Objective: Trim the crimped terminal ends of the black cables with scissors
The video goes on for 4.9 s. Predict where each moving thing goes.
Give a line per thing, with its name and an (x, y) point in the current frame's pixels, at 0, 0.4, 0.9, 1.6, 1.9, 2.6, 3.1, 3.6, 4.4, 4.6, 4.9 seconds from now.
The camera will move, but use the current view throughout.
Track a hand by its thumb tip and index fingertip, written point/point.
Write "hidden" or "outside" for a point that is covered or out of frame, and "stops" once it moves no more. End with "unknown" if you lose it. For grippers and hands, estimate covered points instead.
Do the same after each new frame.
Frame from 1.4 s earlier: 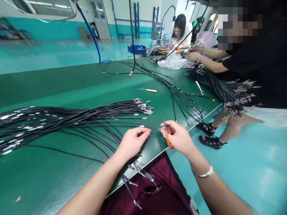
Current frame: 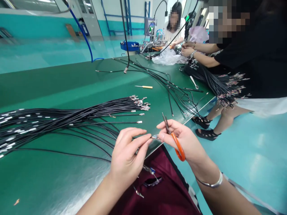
orange-handled scissors: (173, 137) (170, 167) (177, 185) (173, 188) (173, 189) (173, 189) (173, 188) (178, 142) (184, 146) (183, 145) (182, 144)
black cable with crimped terminal: (154, 137) (151, 159) (149, 176) (149, 178) (149, 179) (149, 179) (150, 179) (159, 141) (159, 133) (159, 134) (160, 136)
left hand: (147, 143)/(152, 139) (153, 162)/(157, 165) (150, 178)/(153, 182) (150, 181)/(154, 188) (150, 181)/(154, 188) (150, 183)/(153, 191) (152, 183)/(154, 188) (157, 147)/(160, 155) (154, 134)/(160, 133) (154, 135)/(160, 134) (154, 136)/(161, 136)
right hand: (158, 136)/(159, 128) (154, 162)/(158, 158) (163, 192)/(162, 181) (161, 193)/(160, 183) (161, 193)/(160, 184) (160, 191)/(160, 183) (161, 187)/(164, 185) (162, 144)/(162, 136) (176, 150)/(171, 159) (171, 149)/(168, 158) (169, 148)/(166, 158)

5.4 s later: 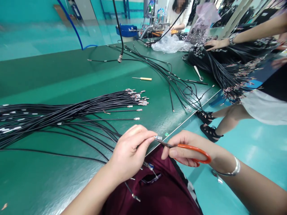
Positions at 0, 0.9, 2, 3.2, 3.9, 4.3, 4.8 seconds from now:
orange-handled scissors: (182, 149) (182, 149) (182, 149) (175, 130) (182, 133) (189, 152) (183, 154)
black cable with crimped terminal: (158, 138) (158, 139) (158, 138) (155, 134) (154, 132) (156, 134) (157, 136)
right hand: (166, 154)/(166, 161) (167, 155)/(165, 159) (162, 151)/(173, 159) (157, 133)/(155, 126) (168, 131)/(158, 131) (174, 159)/(169, 158) (167, 162)/(165, 162)

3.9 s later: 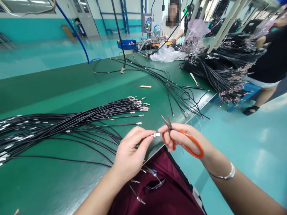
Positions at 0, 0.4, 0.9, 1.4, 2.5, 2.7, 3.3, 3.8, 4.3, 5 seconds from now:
orange-handled scissors: (180, 134) (188, 152) (183, 154) (182, 153) (182, 151) (182, 151) (181, 152) (176, 132) (173, 133) (170, 127)
black cable with crimped terminal: (156, 135) (157, 137) (158, 138) (158, 138) (158, 139) (158, 140) (158, 140) (157, 136) (155, 137) (153, 133)
left hand: (151, 138)/(157, 136) (151, 139)/(159, 136) (152, 140)/(159, 137) (152, 140)/(160, 137) (153, 140)/(159, 139) (153, 141)/(159, 140) (153, 142)/(159, 141) (153, 141)/(159, 138) (152, 140)/(158, 139) (150, 138)/(151, 136)
right hand: (167, 133)/(159, 133) (174, 158)/(171, 159) (168, 162)/(167, 163) (168, 161)/(167, 162) (167, 160)/(167, 162) (167, 159)/(167, 161) (167, 158)/(168, 162) (161, 136)/(162, 128) (158, 137)/(158, 129) (154, 130)/(156, 124)

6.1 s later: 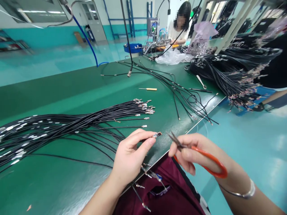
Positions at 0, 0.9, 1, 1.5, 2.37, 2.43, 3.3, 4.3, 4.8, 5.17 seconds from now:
orange-handled scissors: (194, 152) (185, 154) (184, 156) (188, 143) (180, 139) (180, 140) (187, 183) (183, 190) stops
black cable with crimped terminal: (157, 135) (158, 137) (158, 137) (158, 136) (159, 138) (159, 138) (161, 173) (158, 176) stops
left hand: (153, 140)/(158, 136) (156, 142)/(160, 139) (155, 142)/(160, 139) (156, 142)/(160, 139) (157, 141)/(158, 139) (156, 141)/(156, 139) (163, 181)/(165, 189) (160, 185)/(160, 196) stops
right hand: (177, 152)/(170, 156) (167, 156)/(165, 165) (165, 158)/(164, 165) (168, 145)/(166, 137) (163, 139)/(164, 132) (164, 139)/(164, 132) (173, 191)/(171, 178) (171, 197)/(171, 187) (171, 197)/(172, 190) (171, 193)/(174, 191)

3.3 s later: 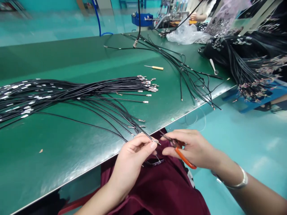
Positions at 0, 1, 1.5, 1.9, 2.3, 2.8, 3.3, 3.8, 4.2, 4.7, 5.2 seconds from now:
orange-handled scissors: (178, 149) (173, 155) (172, 155) (172, 154) (177, 132) (181, 122) (180, 120) (172, 143) (166, 95) (131, 70) (132, 76)
black cable with crimped terminal: (155, 141) (152, 143) (151, 142) (152, 142) (156, 129) (159, 123) (159, 126) (154, 144) hidden hidden hidden
black cable with crimped terminal: (145, 102) (145, 102) (145, 102) (145, 102) (145, 102) (145, 102) (145, 102) (144, 102) (138, 88) (122, 84) (124, 89)
left hand: (156, 144)/(157, 150) (153, 146)/(152, 155) (153, 146)/(152, 155) (154, 147)/(152, 154) (157, 131)/(156, 137) (151, 131)/(154, 122) (154, 129)/(161, 128) (137, 102)/(139, 101) (131, 91)/(136, 89) (123, 90)/(124, 87) (124, 92)/(125, 91)
right hand: (164, 153)/(163, 145) (161, 158)/(162, 153) (161, 158)/(162, 155) (161, 155)/(164, 156) (162, 131)/(164, 124) (164, 124)/(165, 117) (164, 123)/(164, 117) (161, 144)/(161, 139) (154, 92)/(156, 88) (118, 76)/(119, 71) (119, 82)/(120, 78)

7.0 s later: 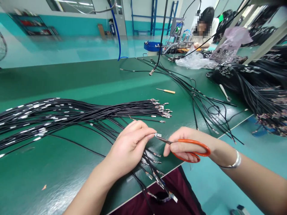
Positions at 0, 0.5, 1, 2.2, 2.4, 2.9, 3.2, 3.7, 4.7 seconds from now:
orange-handled scissors: (182, 145) (181, 145) (181, 146) (181, 147) (181, 147) (188, 146) (189, 150) (181, 158) (180, 160)
black cable with crimped terminal: (157, 135) (158, 136) (158, 136) (158, 137) (158, 137) (158, 136) (158, 140) (156, 153) (155, 158)
left hand: (151, 135)/(158, 136) (152, 135)/(159, 136) (152, 136)/(158, 137) (152, 136)/(158, 138) (152, 136)/(158, 139) (152, 135)/(157, 137) (152, 141)/(156, 143) (151, 151)/(155, 156) (151, 154)/(155, 160)
right hand: (168, 149)/(168, 158) (168, 151)/(166, 158) (166, 151)/(166, 158) (165, 152)/(165, 158) (165, 153)/(167, 159) (171, 150)/(172, 156) (172, 153)/(172, 153) (170, 160)/(176, 161) (170, 164)/(171, 161)

